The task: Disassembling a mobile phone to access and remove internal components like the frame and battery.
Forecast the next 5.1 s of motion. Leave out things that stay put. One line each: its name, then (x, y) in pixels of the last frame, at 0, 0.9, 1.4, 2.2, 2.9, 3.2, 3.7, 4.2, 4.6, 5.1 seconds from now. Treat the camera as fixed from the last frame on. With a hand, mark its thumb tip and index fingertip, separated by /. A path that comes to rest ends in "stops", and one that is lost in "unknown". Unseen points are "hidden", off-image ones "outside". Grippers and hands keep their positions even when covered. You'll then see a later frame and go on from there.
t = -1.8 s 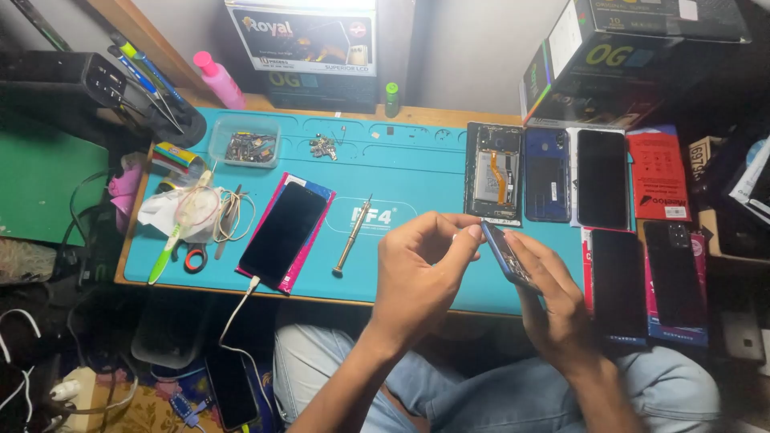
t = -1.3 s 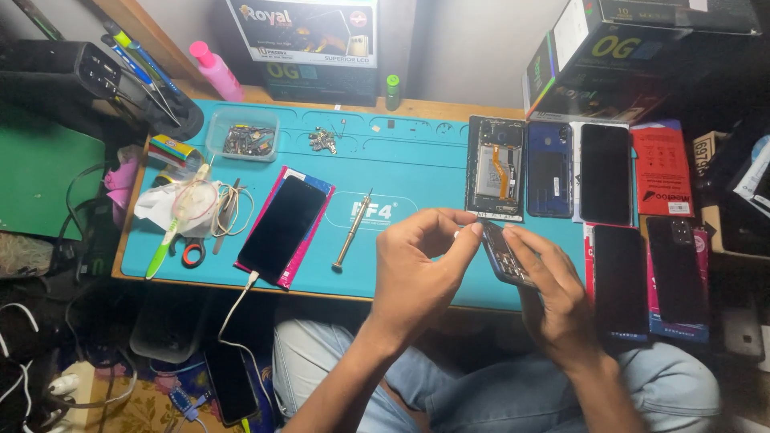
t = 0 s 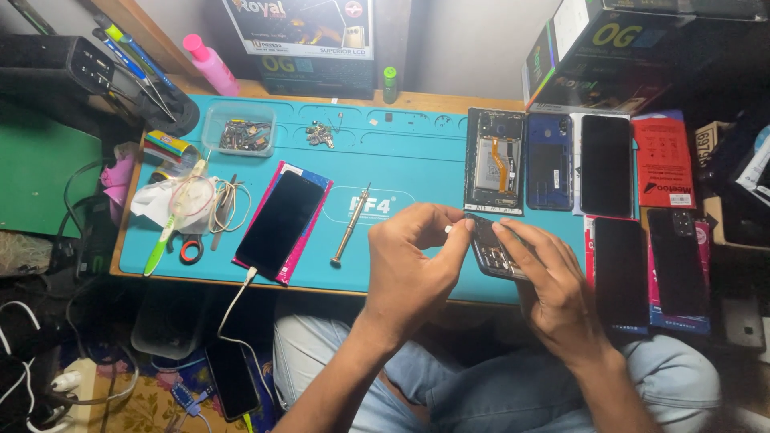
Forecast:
blue smartphone without back cover: (496, 249) (504, 245) (508, 268) (508, 271) (502, 272) (508, 269) (534, 271) (509, 275) (514, 297) (501, 286)
small white plastic piece: (449, 229) (355, 139) (363, 140) stops
SIM card tray: hidden hidden hidden hidden (440, 238) (410, 216) (406, 216) stops
left hand: (466, 222)/(460, 242) (355, 140)/(355, 139) (465, 227)/(473, 228) (451, 236)/(451, 242) (434, 225)/(445, 234) (399, 206)/(406, 210) (412, 209)/(411, 197) (490, 268)/(494, 251) (493, 279)/(491, 280) (478, 265)/(467, 223)
right hand: (520, 261)/(497, 229) (514, 277)/(505, 233) (512, 281)/(487, 277) (511, 275)/(482, 271) (503, 275)/(477, 275) (512, 271)/(485, 247) (543, 270)/(502, 236) (566, 241)/(497, 239) (522, 283)/(487, 300) (513, 270)/(500, 242)

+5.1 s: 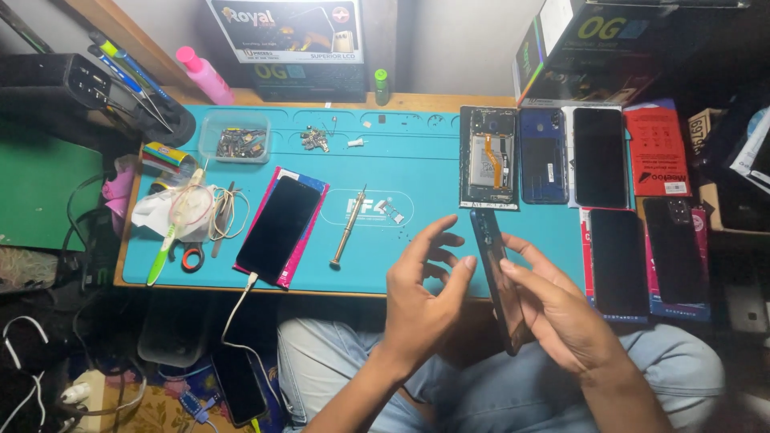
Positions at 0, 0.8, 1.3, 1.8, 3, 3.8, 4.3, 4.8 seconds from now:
blue smartphone without back cover: (496, 280) (489, 262) (505, 252) (515, 257) (521, 302) (510, 256) (509, 245) (505, 251)
left hand: (469, 259)/(457, 218) (482, 271)/(471, 241) (481, 278)/(478, 264) (511, 301)/(522, 311) (486, 286)/(487, 242) (509, 264)/(498, 238) (506, 251)/(496, 229) (494, 245)/(489, 238)
right hand: (506, 263)/(493, 236) (504, 278)/(517, 224) (520, 271)/(542, 219) (522, 235)/(490, 213) (519, 298)/(484, 230) (516, 258)/(469, 209) (517, 249)/(468, 204) (502, 247)/(464, 211)

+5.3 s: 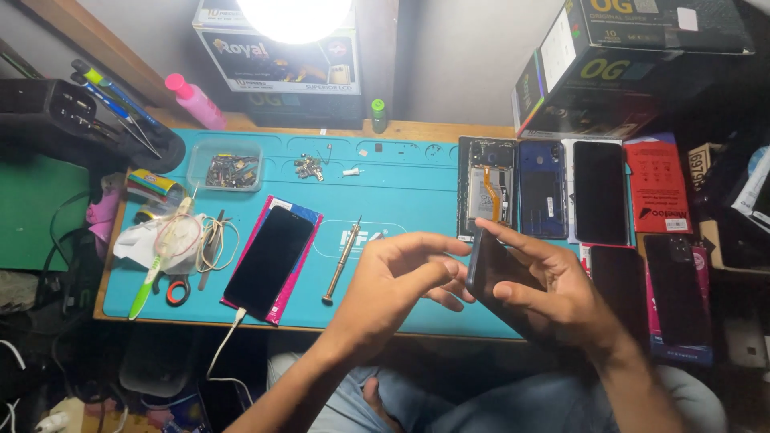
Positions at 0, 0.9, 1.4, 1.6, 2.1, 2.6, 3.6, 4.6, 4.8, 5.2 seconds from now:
blue smartphone without back cover: (503, 281) (502, 304) (501, 305) (502, 305) (509, 309) (501, 276) (499, 270) (495, 273) (494, 274) (487, 286)
left hand: (455, 265)/(470, 255) (503, 321)/(487, 293) (503, 323)/(485, 289) (506, 321)/(489, 293) (509, 316)/(486, 296) (463, 255)/(446, 212) (477, 308)/(487, 280) (475, 297)/(484, 289) (474, 282)/(470, 237) (460, 258)/(465, 230)
right hand: (495, 291)/(481, 222) (514, 305)/(464, 252) (513, 304)/(458, 254) (514, 304)/(457, 252) (512, 304)/(445, 256) (502, 252)/(475, 217) (505, 247)/(509, 207) (491, 248)/(515, 200) (487, 254)/(511, 202) (480, 266)/(498, 212)

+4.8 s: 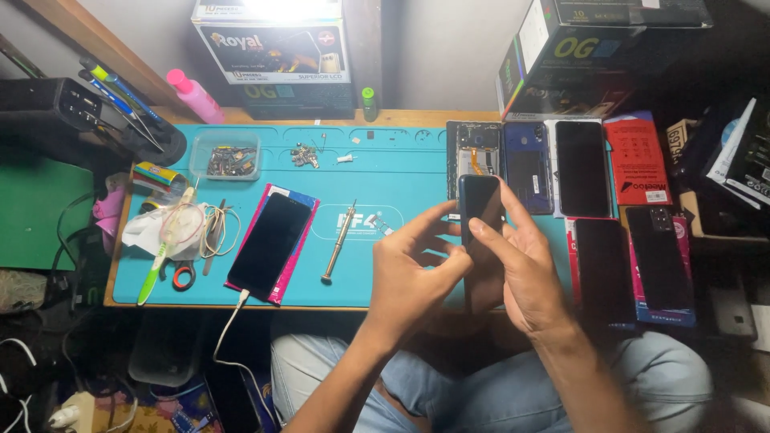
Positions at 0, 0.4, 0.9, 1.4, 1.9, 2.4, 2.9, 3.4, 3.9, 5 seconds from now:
blue smartphone without back cover: (481, 243) (475, 255) (482, 253) (484, 245) (482, 246) (479, 247) (510, 257) (504, 259) (496, 272) (495, 278)
metal precision screwdriver: (339, 243) (339, 243) (339, 243) (339, 243) (339, 243) (339, 243) (339, 243) (343, 236) (389, 230) (452, 240)
left hand: (462, 249)/(457, 208) (448, 228)/(452, 201) (449, 228)/(460, 214) (451, 237)/(457, 233) (446, 240)/(461, 224) (427, 244)/(448, 226) (427, 242)/(442, 233) (343, 255)/(341, 245) (372, 248)/(388, 224) (424, 255)/(446, 242)
right hand: (474, 225)/(496, 178) (468, 237)/(484, 189) (454, 240)/(484, 183) (448, 255)/(478, 189) (453, 266)/(471, 197) (438, 278)/(456, 198) (541, 204)/(457, 201) (529, 195)/(467, 223) (515, 210)/(440, 221) (510, 214)/(445, 240)

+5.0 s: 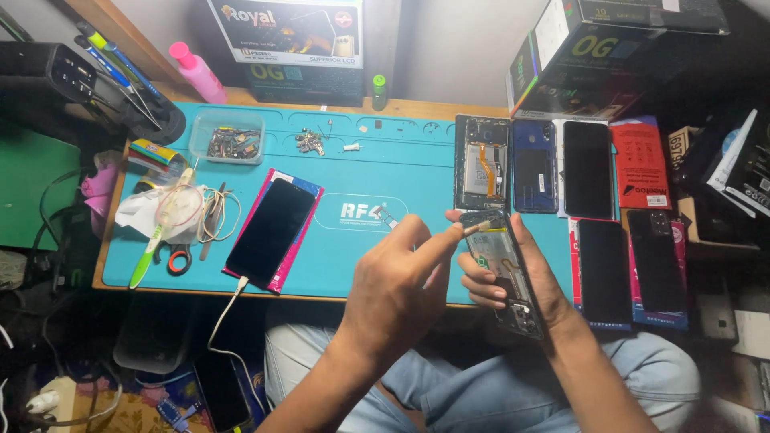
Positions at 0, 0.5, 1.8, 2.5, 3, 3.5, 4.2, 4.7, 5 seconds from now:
blue smartphone without back cover: (504, 272) (502, 271) (502, 270) (500, 270) (519, 269) (528, 273) (491, 266) (494, 264) (502, 264)
metal precision screwdriver: (463, 232) (454, 234) (452, 234) (453, 235) hidden hidden (378, 276) stops
left hand: (437, 246)/(461, 234) (444, 243)/(444, 243) (445, 234)/(448, 250) (461, 241)/(463, 235) (400, 235)/(400, 236) (393, 239)/(388, 239) (469, 250)/(477, 234) (473, 278)/(480, 250) (461, 257)/(460, 259)
right hand: (521, 208)/(454, 232) (507, 203)/(450, 248) (504, 195)/(490, 266) (507, 193)/(485, 261) (538, 206)/(470, 215) (544, 206)/(500, 250) (493, 234)/(494, 192) (495, 230)/(508, 194) (504, 231)/(518, 196)

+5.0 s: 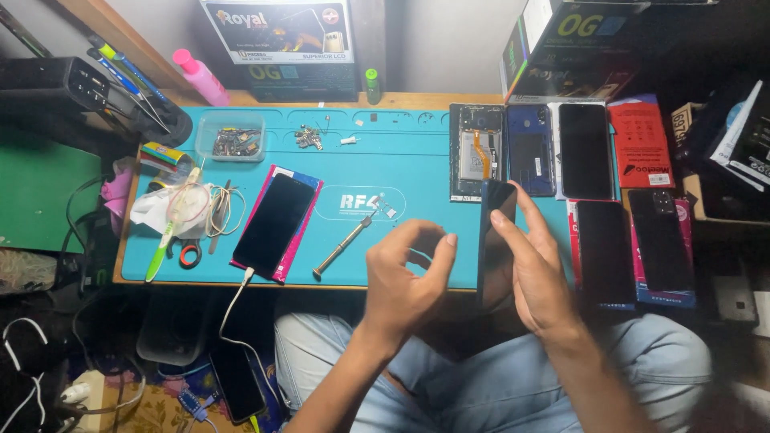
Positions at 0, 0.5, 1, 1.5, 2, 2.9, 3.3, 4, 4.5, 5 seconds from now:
blue smartphone without back cover: (496, 245) (503, 248) (492, 244) (489, 245) (479, 250) (479, 244) (491, 234) (478, 236) (482, 254) (491, 208)
left hand: (450, 238)/(450, 240) (386, 228)/(392, 218) (475, 248)/(478, 222) (465, 244)/(473, 221) (454, 221)/(461, 185) (444, 219)/(456, 206) (454, 232)/(457, 223) (443, 232)/(467, 197) (449, 230)/(458, 217) (416, 209)/(420, 202)
right hand: (494, 212)/(510, 178) (503, 213)/(520, 181) (489, 211)/(504, 174) (487, 214)/(504, 172) (474, 228)/(491, 178) (447, 238)/(475, 183) (456, 261)/(478, 192) (463, 273)/(471, 206) (467, 294)/(473, 222) (601, 118)/(515, 154)

